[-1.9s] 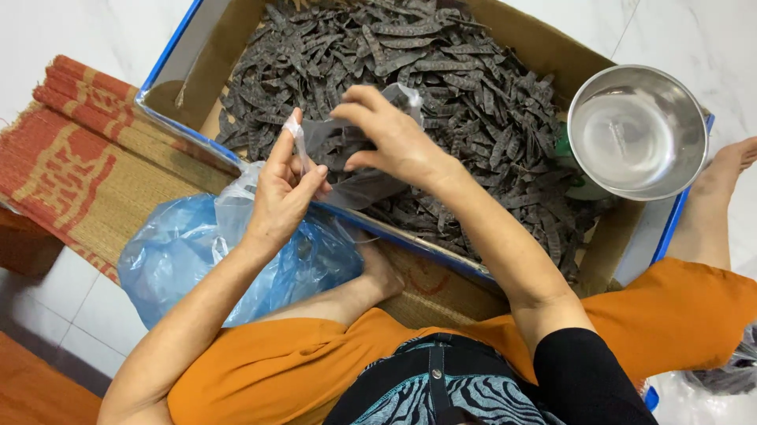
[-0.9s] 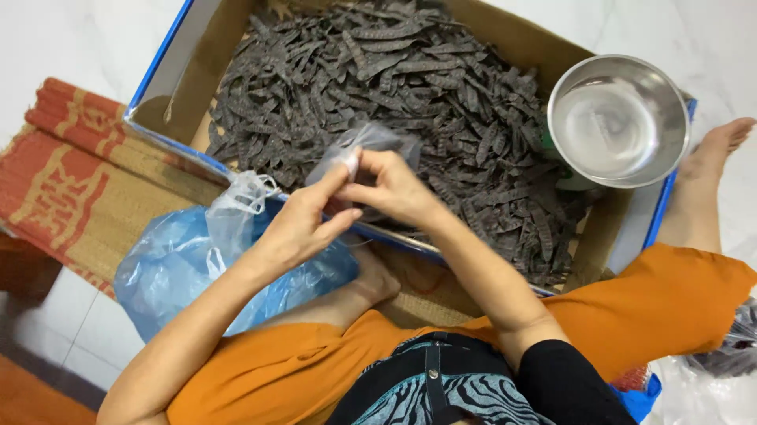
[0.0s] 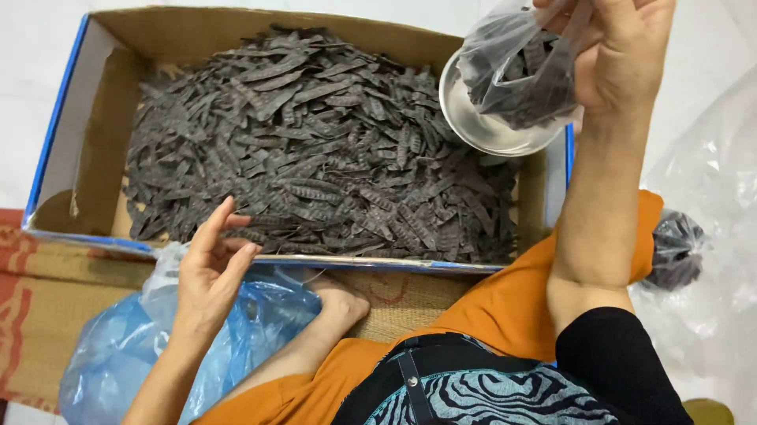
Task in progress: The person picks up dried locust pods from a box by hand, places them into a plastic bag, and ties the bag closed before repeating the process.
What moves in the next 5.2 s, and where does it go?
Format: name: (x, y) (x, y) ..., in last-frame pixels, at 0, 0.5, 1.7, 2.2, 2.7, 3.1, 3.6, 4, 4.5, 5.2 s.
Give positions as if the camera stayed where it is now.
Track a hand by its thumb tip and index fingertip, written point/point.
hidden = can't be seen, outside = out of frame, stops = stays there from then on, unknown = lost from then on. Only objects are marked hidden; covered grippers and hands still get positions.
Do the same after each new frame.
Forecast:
small clear plastic bag of dried pods: (518, 73) (522, 80) (520, 81) (479, 67) (320, 217) (333, 212) (335, 221) (338, 228) (329, 218) (305, 193)
left hand: (254, 249)/(231, 200) (252, 247)/(231, 198) (255, 250)/(233, 203) (291, 247)/(280, 198) (322, 221)/(280, 151) (318, 197)/(326, 194) (340, 217)/(334, 201) (320, 196)/(314, 194) (309, 199)/(308, 192) (296, 201)/(288, 198)
right hand: outside/(576, 1) (586, 15)/(583, 14) (579, 12)/(570, 44) outside/(534, 3) (323, 192)/(306, 185) (346, 207)/(342, 199) (333, 182)/(330, 176) (337, 218)/(332, 212) (328, 192)/(325, 188) (309, 173)/(302, 167)

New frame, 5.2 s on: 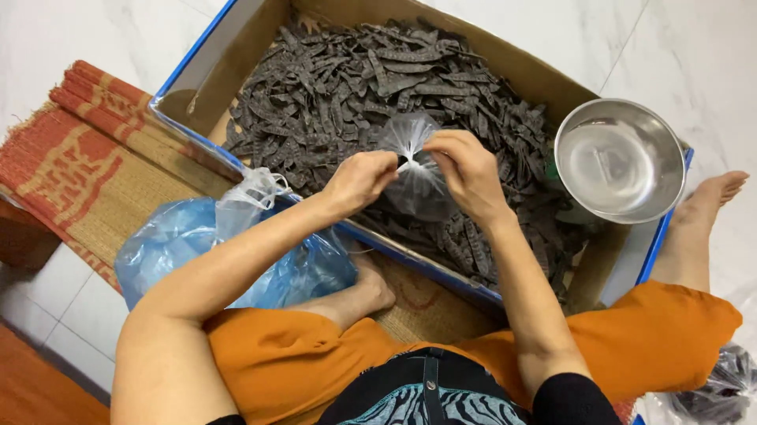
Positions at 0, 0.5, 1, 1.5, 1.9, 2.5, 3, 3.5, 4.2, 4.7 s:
small clear plastic bag of dried pods: (414, 171) (425, 181) (455, 205) (457, 200) (455, 207) (458, 202) (461, 210) (476, 226) (480, 220) (484, 216)
left hand: (397, 176)/(391, 170) (410, 179)/(412, 172) (463, 196)/(454, 189) (439, 200)/(443, 197) (479, 209)/(476, 209) (469, 190)/(473, 187) (475, 197)/(481, 181) (499, 196)/(491, 194) (498, 189)/(499, 187) (500, 198)/(501, 187)
right hand: (433, 153)/(430, 146) (429, 199)/(423, 182) (473, 199)/(470, 186) (500, 177)/(502, 169) (491, 187)/(493, 175) (477, 193)/(488, 169) (490, 189)/(487, 185) (514, 190)/(513, 188) (500, 196)/(498, 195) (509, 195)/(504, 192)

